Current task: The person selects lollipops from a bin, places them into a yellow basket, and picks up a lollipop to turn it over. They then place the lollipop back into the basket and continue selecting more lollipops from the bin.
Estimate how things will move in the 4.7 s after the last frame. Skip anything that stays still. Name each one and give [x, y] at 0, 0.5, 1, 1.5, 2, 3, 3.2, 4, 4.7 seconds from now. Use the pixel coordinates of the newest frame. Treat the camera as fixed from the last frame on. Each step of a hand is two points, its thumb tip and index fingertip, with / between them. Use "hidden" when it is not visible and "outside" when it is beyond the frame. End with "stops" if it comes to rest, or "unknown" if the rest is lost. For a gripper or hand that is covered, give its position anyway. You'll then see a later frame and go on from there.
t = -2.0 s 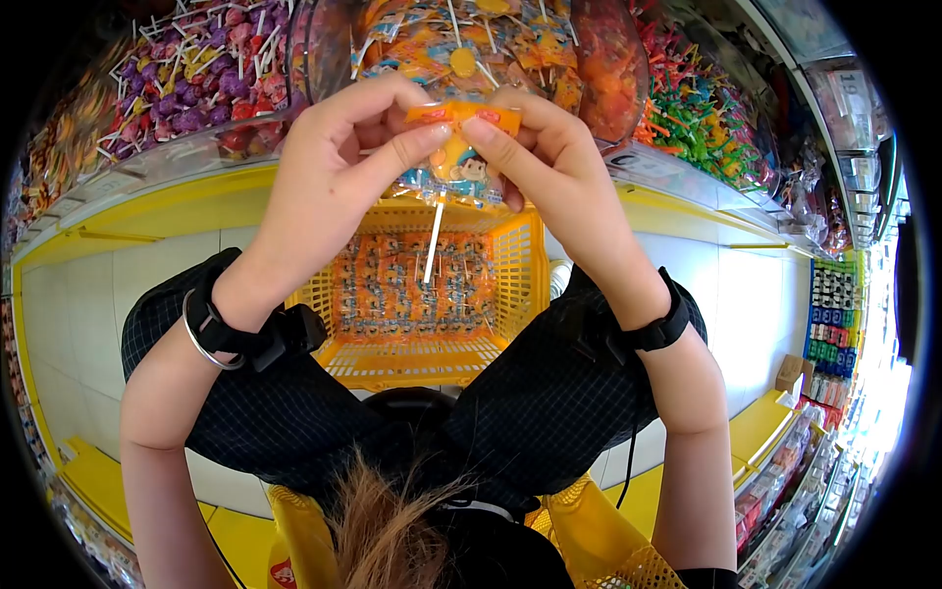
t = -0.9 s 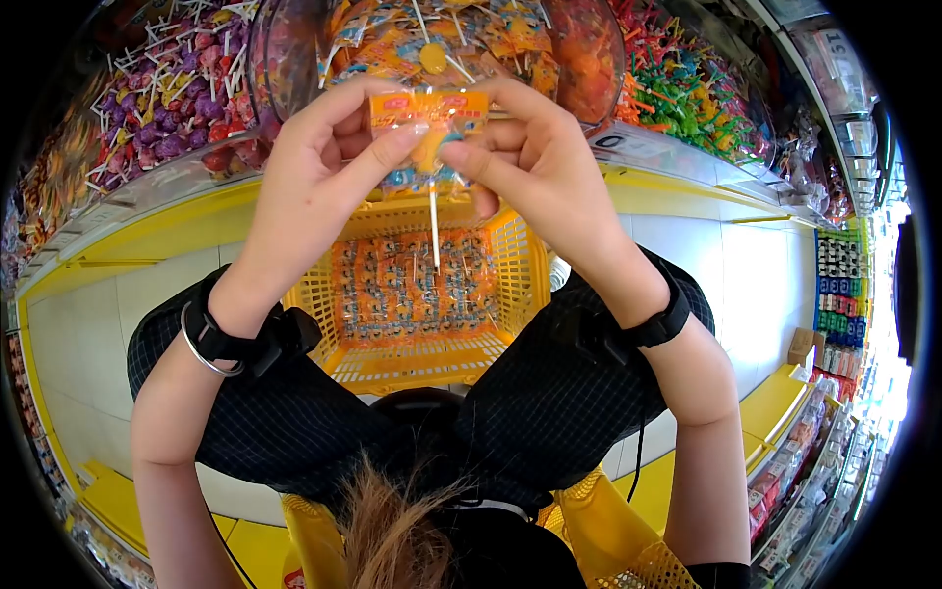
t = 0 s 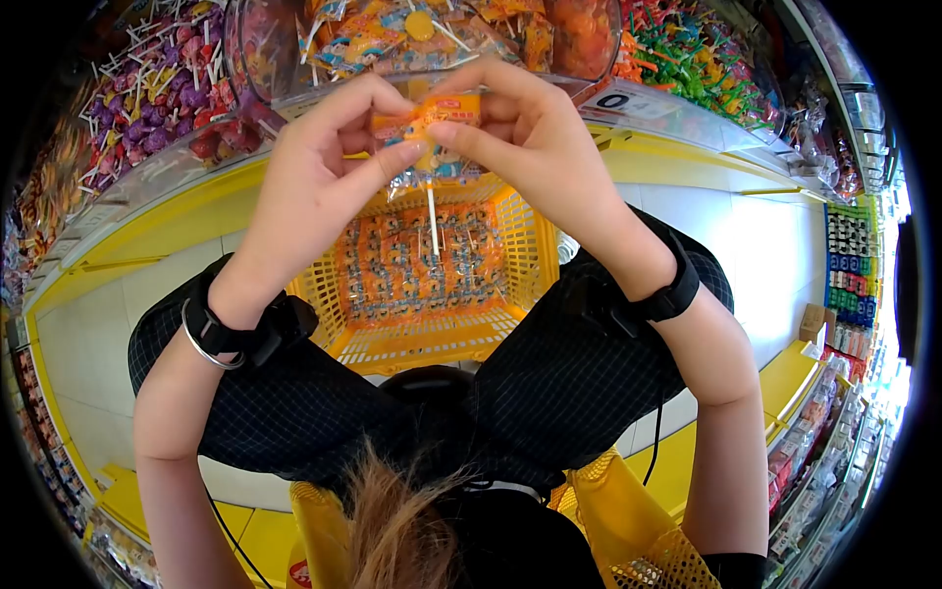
orange-wrapped cartoon lollipop: [428, 141] [437, 201] [388, 249] [381, 231] [385, 228] hidden hidden hidden hidden
left hand: [420, 148]/[412, 113] [430, 213]/[433, 180] [385, 252]/[381, 232] [387, 232]/[376, 230] [394, 227]/[376, 231] [473, 256]/[464, 242] [410, 99]/[406, 80] [388, 59]/[385, 47] [360, 16]/[373, 3]
right hand: [442, 132]/[442, 111] [471, 165]/[470, 154] [507, 146]/[489, 132] [537, 132]/[518, 124] [540, 123]/[530, 119] [510, 49]/[500, 36] [485, 45]/[483, 44] [463, 46]/[442, 46] outside

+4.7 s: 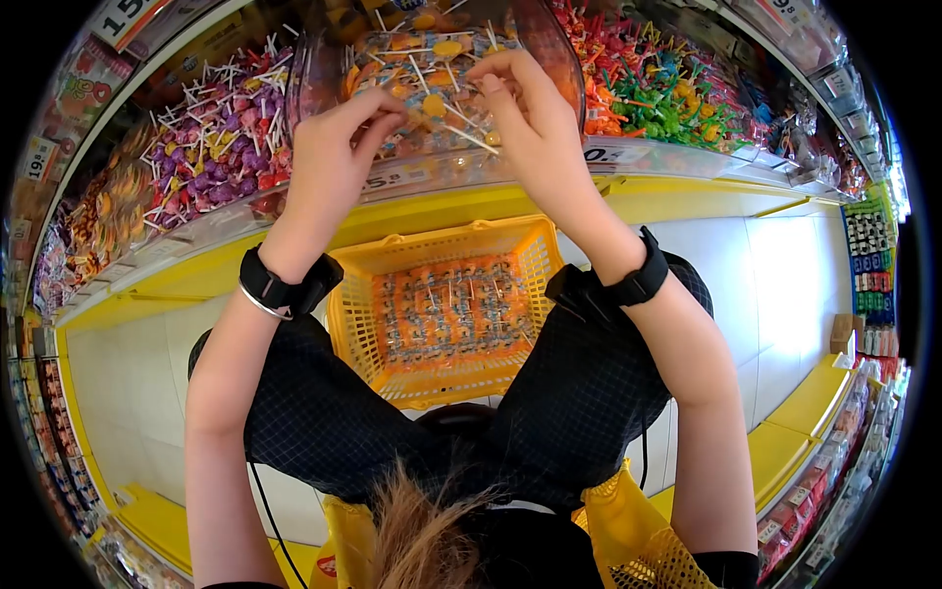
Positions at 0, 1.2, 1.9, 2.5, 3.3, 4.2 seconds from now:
orange-wrapped cartoon lollipop: [414, 118] [422, 168] [414, 171] [408, 168] [415, 205] [392, 282]
left hand: [388, 113]/[396, 102] [403, 149]/[396, 134] [408, 165]/[403, 136] [409, 174]/[402, 138] [414, 204]/[403, 183] [395, 281]/[393, 277]
right hand: [490, 79]/[485, 75] [422, 156]/[414, 141] [426, 155]/[435, 161] [424, 178]/[435, 161] [434, 194]/[444, 196] [485, 200]/[499, 206]

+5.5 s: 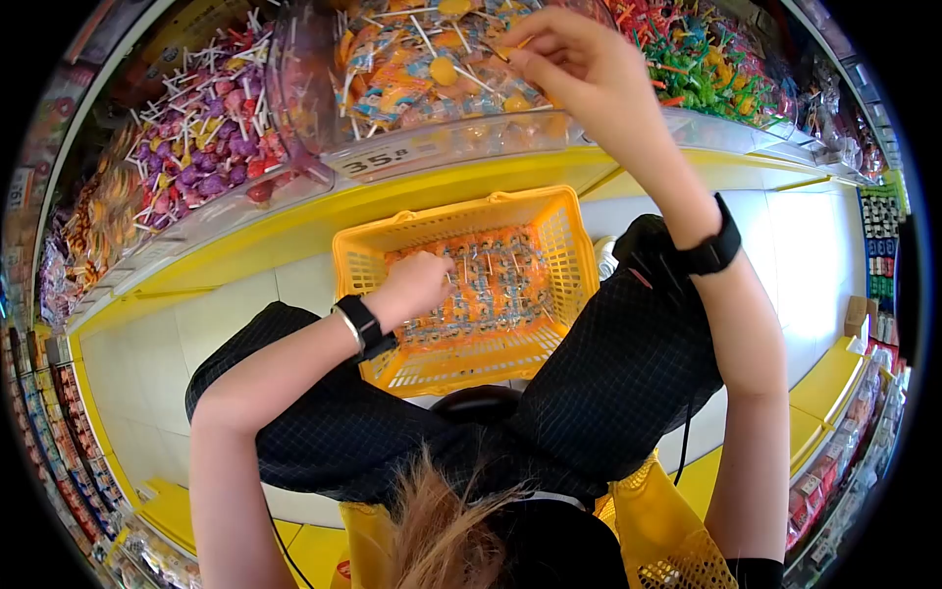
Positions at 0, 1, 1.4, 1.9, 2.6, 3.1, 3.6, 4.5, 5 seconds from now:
orange-wrapped cartoon lollipop: hidden hidden hidden outside [474, 214] [476, 211] [451, 190] [460, 242] [444, 232]
left hand: [447, 282]/[447, 270] [468, 296]/[477, 280] [459, 286]/[467, 273] [386, 203]/[410, 184] [438, 203]/[447, 152] [456, 210]/[456, 191] [423, 187]/[424, 156] [444, 222]/[444, 211] [429, 229]/[418, 204]
right hand: [512, 52]/[515, 42] [470, 33]/[456, 14] [481, 41]/[469, 12] [473, 7]/outside [499, 172]/[476, 150] [482, 178]/[470, 144] [482, 179]/[496, 167] [464, 205]/[483, 210] [450, 217]/[446, 208]

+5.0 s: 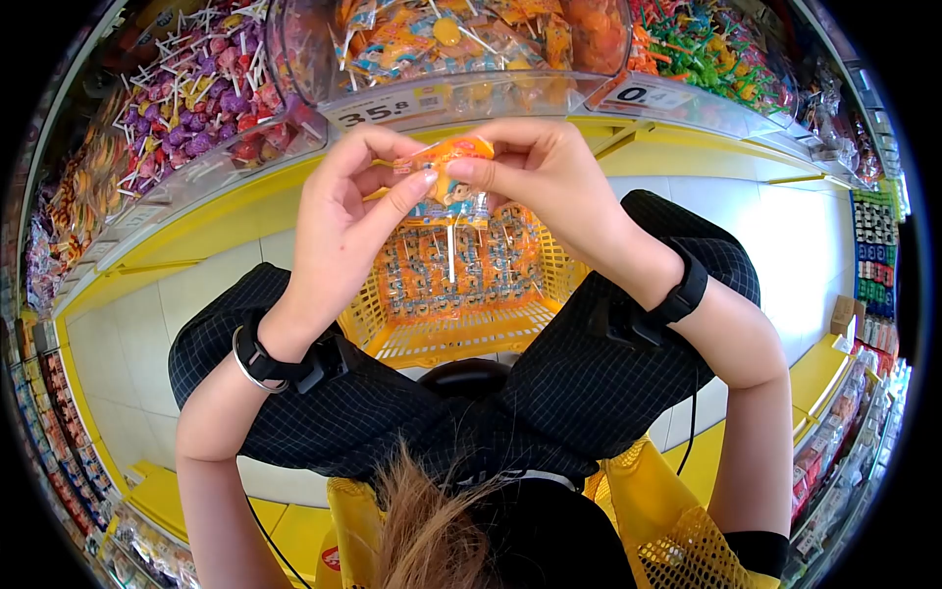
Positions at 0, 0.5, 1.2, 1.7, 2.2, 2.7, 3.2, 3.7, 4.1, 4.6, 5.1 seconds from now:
orange-wrapped cartoon lollipop: [447, 181] [460, 172] [476, 202] [464, 197] [460, 172] [453, 183] [447, 190] [455, 204] [456, 208] [461, 193] [453, 207]
left hand: [432, 177]/[421, 152] [406, 140]/[430, 137] [471, 196]/[449, 191] [442, 165]/[430, 197] [440, 161]/[428, 181] [448, 176]/[411, 194] [438, 180]/[414, 200] [428, 204]/[413, 225] [415, 207]/[424, 230] [392, 174]/[420, 195] [399, 178]/[419, 186]
right hand: [455, 165]/[450, 158] [474, 132]/[457, 119] [478, 155]/[471, 145] [468, 148]/[461, 135] [447, 173]/[443, 147] [460, 170]/[446, 151] [452, 174]/[441, 158] [464, 189]/[450, 166] [469, 188]/[451, 162] [473, 179]/[462, 150] [461, 193]/[445, 162]

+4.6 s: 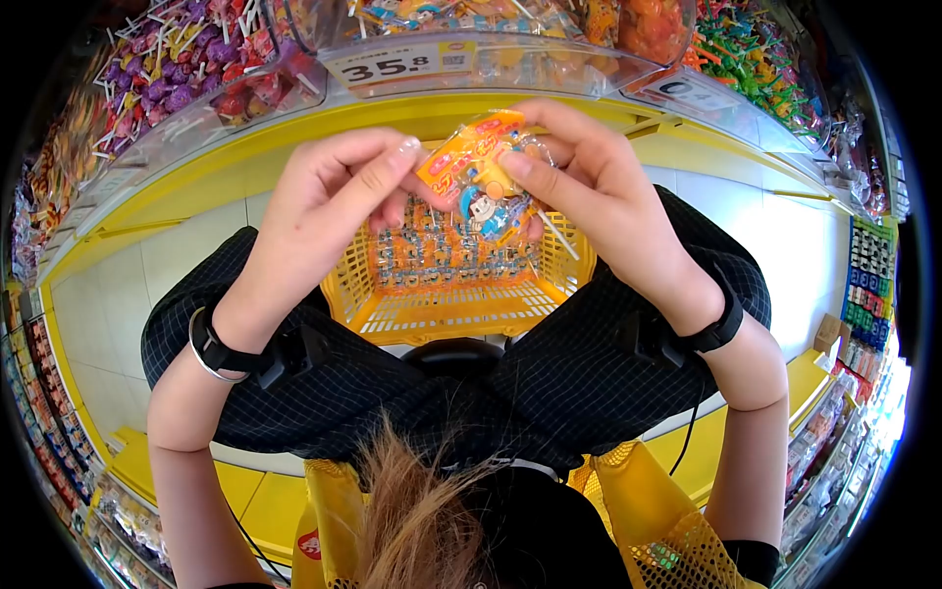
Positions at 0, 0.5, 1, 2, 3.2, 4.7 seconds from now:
orange-wrapped cartoon lollipop: [487, 174] [477, 189] [477, 222] [484, 247] [490, 224] [480, 241]
left hand: [406, 142]/[436, 170] [414, 149]/[435, 158] [446, 186]/[455, 169] [451, 210]/[467, 197] [465, 201]/[458, 206] [464, 214]/[446, 218]
right hand: [506, 159]/[491, 121] [490, 175]/[471, 133] [483, 199]/[460, 172] [491, 203]/[497, 173] [489, 198]/[503, 185] [489, 246]/[501, 218]

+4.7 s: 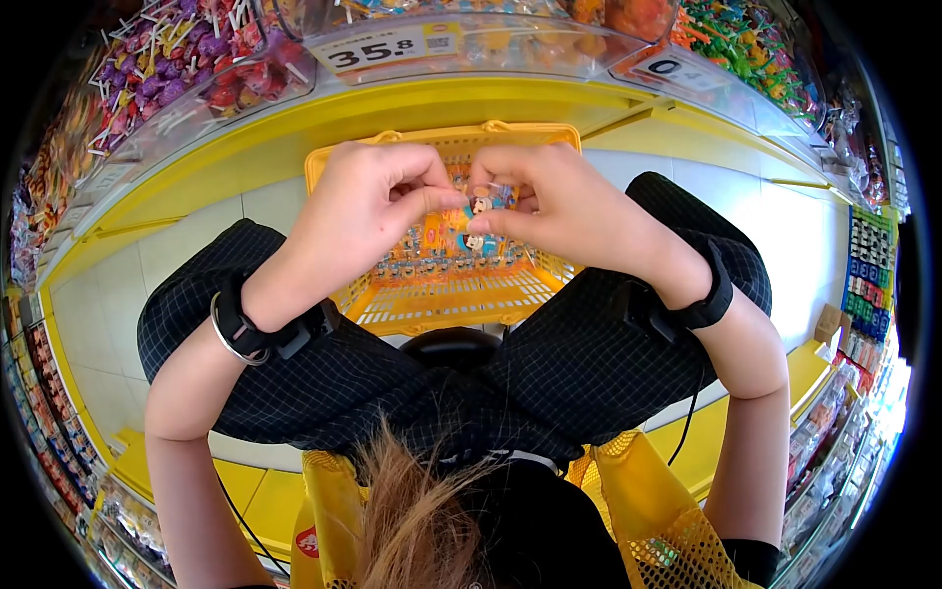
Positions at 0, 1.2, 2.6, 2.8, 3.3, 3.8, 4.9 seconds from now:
orange-wrapped cartoon lollipop: [468, 219] [471, 219] [396, 169] hidden hidden hidden hidden
left hand: [451, 193]/[433, 197] [442, 203]/[428, 195] [394, 172]/[387, 166] [378, 199]/[361, 186] [370, 200]/[366, 188] [387, 204]/[381, 205] outside
right hand: [477, 224]/[489, 197] [483, 225]/[491, 199] [506, 144]/[496, 114] [499, 152]/[500, 126] [560, 139]/[554, 111] [541, 133]/[540, 117] [641, 35]/[638, 18]

